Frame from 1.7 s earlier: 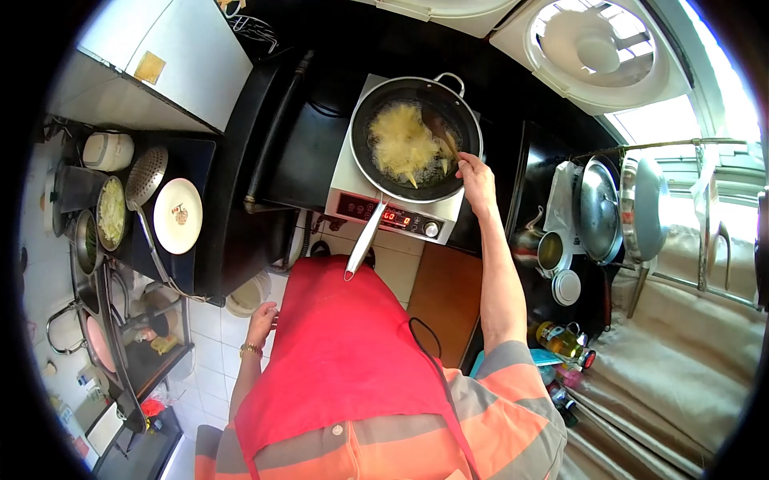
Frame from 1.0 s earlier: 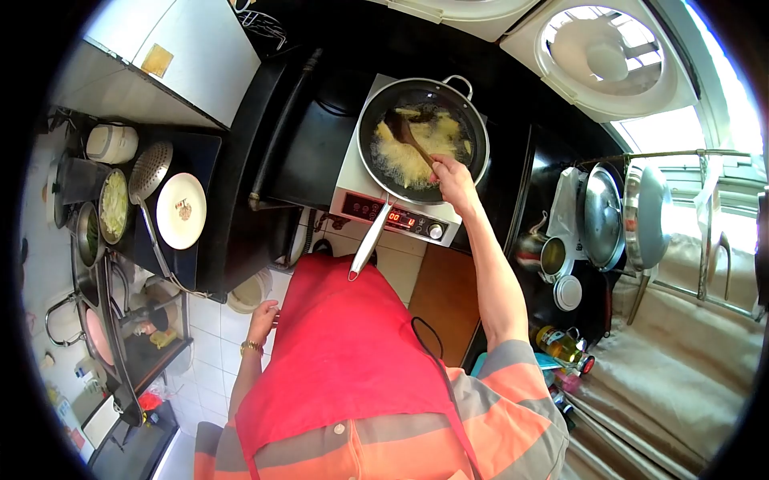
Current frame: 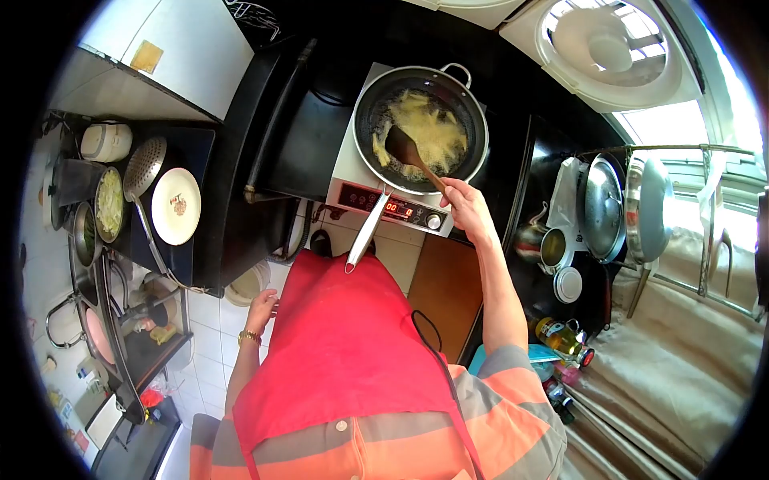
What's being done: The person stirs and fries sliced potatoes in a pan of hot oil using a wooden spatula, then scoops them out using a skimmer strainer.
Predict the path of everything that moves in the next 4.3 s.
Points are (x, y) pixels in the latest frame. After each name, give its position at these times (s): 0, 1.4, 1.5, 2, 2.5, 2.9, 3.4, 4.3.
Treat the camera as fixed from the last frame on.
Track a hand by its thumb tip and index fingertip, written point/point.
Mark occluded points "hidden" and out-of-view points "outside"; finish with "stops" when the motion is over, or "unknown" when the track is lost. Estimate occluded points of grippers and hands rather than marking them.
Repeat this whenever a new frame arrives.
wooden spatula: (421, 166) (425, 166) (427, 160) (469, 136) (455, 164) (475, 176) (439, 135) (438, 121)
sliced potato strips: (424, 131) (419, 127) (421, 124) (418, 135) (416, 135) (424, 132) (408, 125) (407, 134)
right hand: (448, 189)/(439, 183) (438, 192)/(436, 183) (440, 183)/(438, 174) (475, 145)/(477, 136) (480, 186)/(478, 176) (498, 200)/(495, 191) (457, 160)/(456, 148) (455, 145)/(453, 134)

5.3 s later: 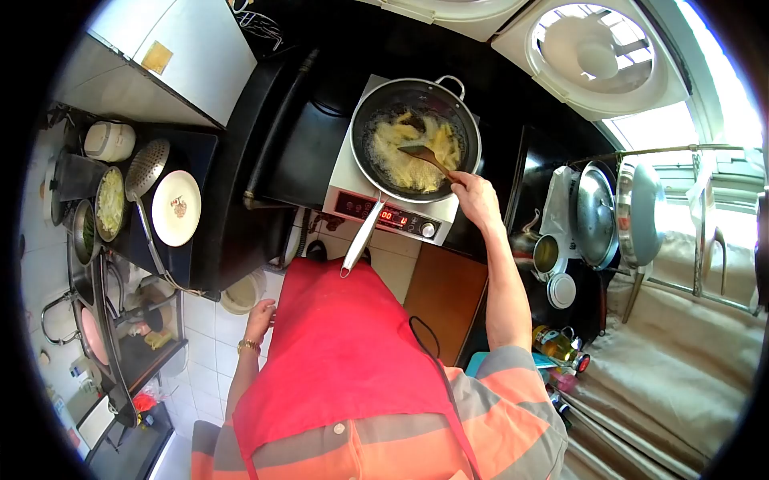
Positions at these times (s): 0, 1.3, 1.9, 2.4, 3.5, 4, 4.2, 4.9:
wooden spatula: (435, 162) (446, 152) (405, 176) (406, 203) (431, 142) (429, 145) (428, 146) (430, 204)
metal skimmer strainer: (138, 187) (138, 187) (140, 187) (136, 190) (212, 195) (214, 193) (218, 191) (242, 184)
sliced potato strips: (412, 151) (407, 151) (385, 146) (380, 150) (403, 134) (407, 148) (405, 153) (413, 145)
left hand: (273, 307)/(275, 302) (221, 315)/(225, 310) (159, 250)/(147, 241) (154, 241)/(150, 237) (237, 278)/(239, 283) (239, 272)/(244, 271) (238, 270)/(246, 268) (252, 259)/(258, 259)
right hand: (457, 185)/(455, 173) (463, 178)/(464, 168) (433, 209)/(433, 198) (428, 241)/(431, 229) (445, 164)/(445, 155) (443, 149)/(442, 144) (446, 166)/(443, 159) (450, 223)/(448, 215)

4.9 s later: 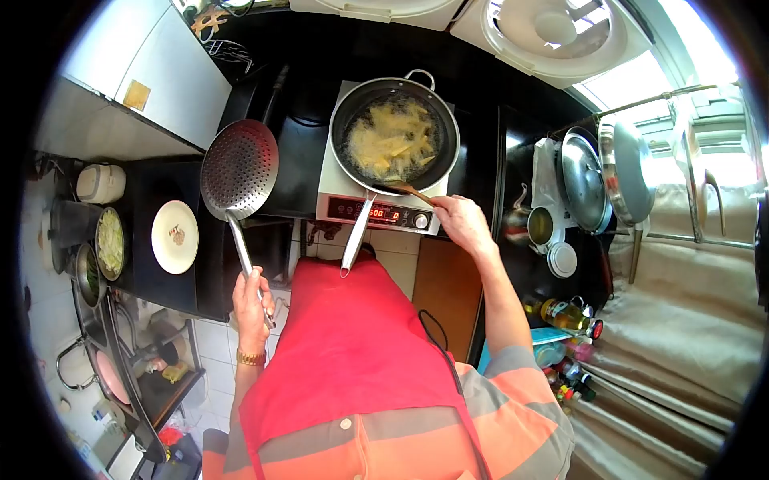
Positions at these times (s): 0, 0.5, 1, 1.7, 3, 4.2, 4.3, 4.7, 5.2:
wooden spatula: (416, 193) (411, 145) (435, 138) (450, 172) (401, 138) (426, 169) (414, 187) (405, 159) (449, 137)
metal skimmer strainer: (233, 200) (231, 203) (231, 206) (232, 203) (232, 203) (234, 192) (236, 191) (247, 188) (265, 156)
left hand: (252, 271)/(259, 271) (257, 276)/(259, 275) (259, 282)/(257, 277) (259, 277)/(258, 273) (261, 278)/(259, 273) (259, 270)/(258, 265) (261, 269)/(260, 264) (264, 268)/(263, 262) (275, 245)/(273, 238)
right hand: (438, 208)/(435, 202) (427, 165)/(426, 158) (442, 150)/(443, 143) (479, 189)/(474, 183) (420, 155)/(419, 148) (453, 186)/(450, 179) (443, 201)/(439, 193) (430, 178)/(428, 171) (459, 150)/(458, 145)

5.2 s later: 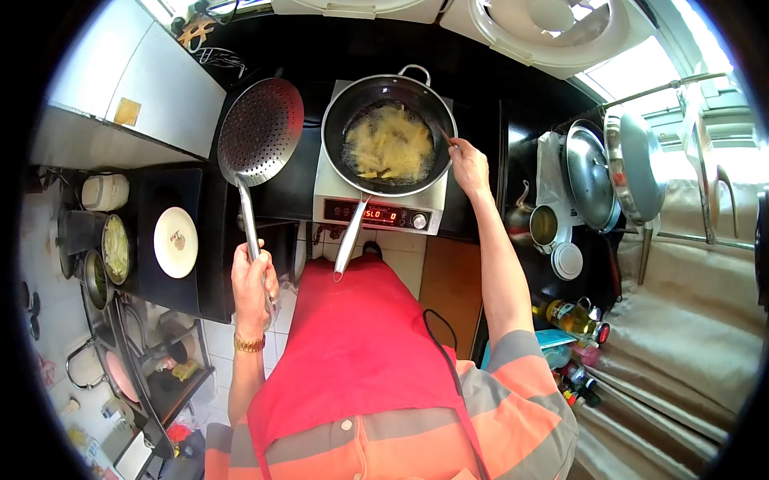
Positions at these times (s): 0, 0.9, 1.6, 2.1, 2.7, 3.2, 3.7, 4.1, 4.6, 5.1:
wooden spatula: (443, 134) (440, 171) (404, 134) (407, 130) (439, 114) (430, 120) (438, 161) (416, 138) (433, 130) (429, 165)
metal skimmer strainer: (246, 166) (243, 165) (231, 183) (291, 123) (345, 95) (349, 106) (345, 138) (345, 143) (340, 141) (350, 152)
sliced potato strips: (388, 144) (389, 138) (381, 140) (383, 142) (390, 140) (388, 140) (389, 152) (375, 154) (385, 151) (383, 151)
left hand: (263, 252)/(262, 245) (260, 246)/(257, 239) (254, 261)/(253, 255) (286, 208)/(285, 201) (313, 146)/(307, 137) (308, 148)/(301, 145) (323, 184)/(318, 191) (326, 183)/(320, 191) (320, 184)/(315, 191) (338, 192)/(335, 202)
right hand: (454, 147)/(453, 142) (465, 188)/(461, 179) (427, 157)/(426, 147) (428, 146)/(426, 138) (464, 130)/(461, 125) (467, 128)/(460, 126) (466, 170)/(461, 170) (446, 152)/(441, 148) (465, 137)/(462, 135) (462, 173)/(456, 175)

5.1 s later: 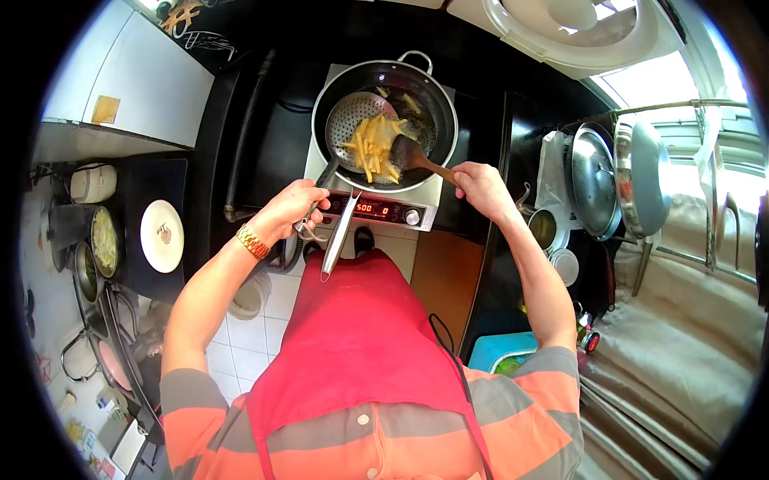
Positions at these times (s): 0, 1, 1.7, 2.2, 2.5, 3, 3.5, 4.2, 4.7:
wooden spatula: (425, 163) (440, 125) (435, 115) (445, 126) (439, 163) (437, 119) (437, 156) (436, 145) (436, 136)
metal skimmer strainer: (340, 146) (342, 139) (341, 143) (341, 139) (345, 147) (339, 144) (335, 132) (337, 146) (332, 127)
sliced potato strips: (376, 146) (389, 137) (381, 138) (383, 141) (385, 146) (375, 139) (370, 134) (372, 137) (366, 127)
left hand: (326, 190)/(323, 200) (321, 187)/(314, 196) (323, 187)/(327, 194) (314, 184)/(311, 191) (320, 190)/(316, 196) (312, 184)/(315, 189) (305, 182)/(302, 187) (309, 182)/(314, 187) (305, 173)/(304, 177)
right hand: (460, 174)/(454, 174) (482, 141)/(474, 133) (464, 132)/(459, 126) (480, 136)/(474, 129) (476, 170)/(469, 168) (468, 137)/(465, 132) (471, 168)/(466, 166) (475, 165)/(469, 161) (469, 154)/(465, 147)

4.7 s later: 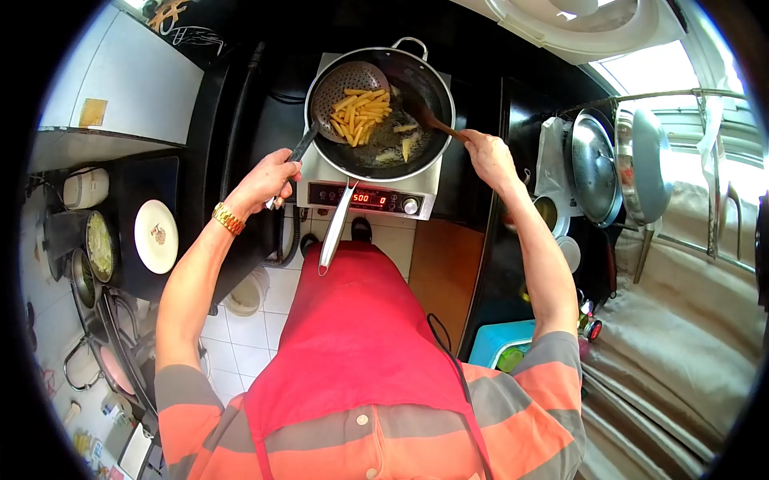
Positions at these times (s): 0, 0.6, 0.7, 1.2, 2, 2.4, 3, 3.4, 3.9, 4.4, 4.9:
wooden spatula: (434, 122) (438, 154) (434, 153) (449, 111) (438, 97) (431, 134) (433, 118) (425, 119) (409, 131) (410, 130) (419, 133)
metal skimmer strainer: (326, 116) (356, 149) (359, 154) (366, 160) (338, 135) (341, 139) (365, 146) stops
sliced potato strips: (361, 115) (384, 142) (381, 142) (381, 134) (361, 110) (367, 115) (384, 120) (378, 128) stops
left hand: (299, 164)/(298, 169) (333, 191)/(333, 199) (333, 191)/(338, 199) (337, 190)/(346, 197) (324, 171)/(330, 178) (331, 181)/(333, 187) (351, 184)/(358, 187) (346, 190)/(353, 197) (338, 190)/(346, 197) stops
right hand: (468, 141)/(464, 134) (470, 167)/(465, 165) (467, 167)/(461, 165) (475, 129)/(471, 124) (463, 117)/(460, 109) (460, 150)/(455, 145) (455, 148)/(452, 136) (447, 147)/(441, 131) (449, 166)/(442, 151) (451, 172)/(446, 156) (454, 173)/(448, 156)

